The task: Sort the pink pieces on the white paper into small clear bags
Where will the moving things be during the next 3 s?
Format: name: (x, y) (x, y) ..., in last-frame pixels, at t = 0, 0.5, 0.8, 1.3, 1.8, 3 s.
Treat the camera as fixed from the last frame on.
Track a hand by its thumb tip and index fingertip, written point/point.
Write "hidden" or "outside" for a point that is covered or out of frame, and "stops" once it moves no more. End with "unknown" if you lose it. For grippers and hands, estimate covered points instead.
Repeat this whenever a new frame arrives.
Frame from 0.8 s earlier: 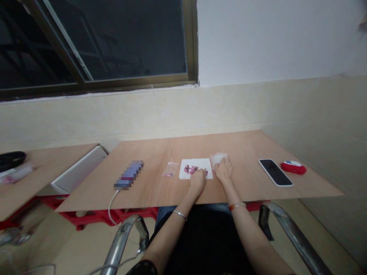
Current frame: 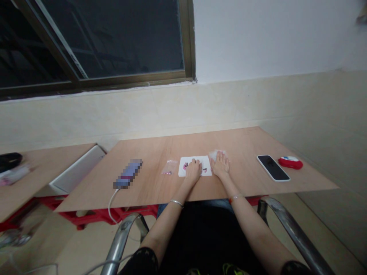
small clear plastic bag: (217, 157) (217, 157) (217, 157) (218, 164) (217, 169) (218, 169)
left hand: (201, 164)/(199, 165) (208, 173)/(205, 174) (207, 176)/(205, 179) (203, 182)/(203, 178) (195, 176)/(196, 172) (169, 171)/(164, 167)
right hand: (214, 160)/(220, 152) (212, 159)/(220, 152) (213, 160)/(220, 153) (213, 165)/(215, 168) (208, 168)/(210, 170) unknown

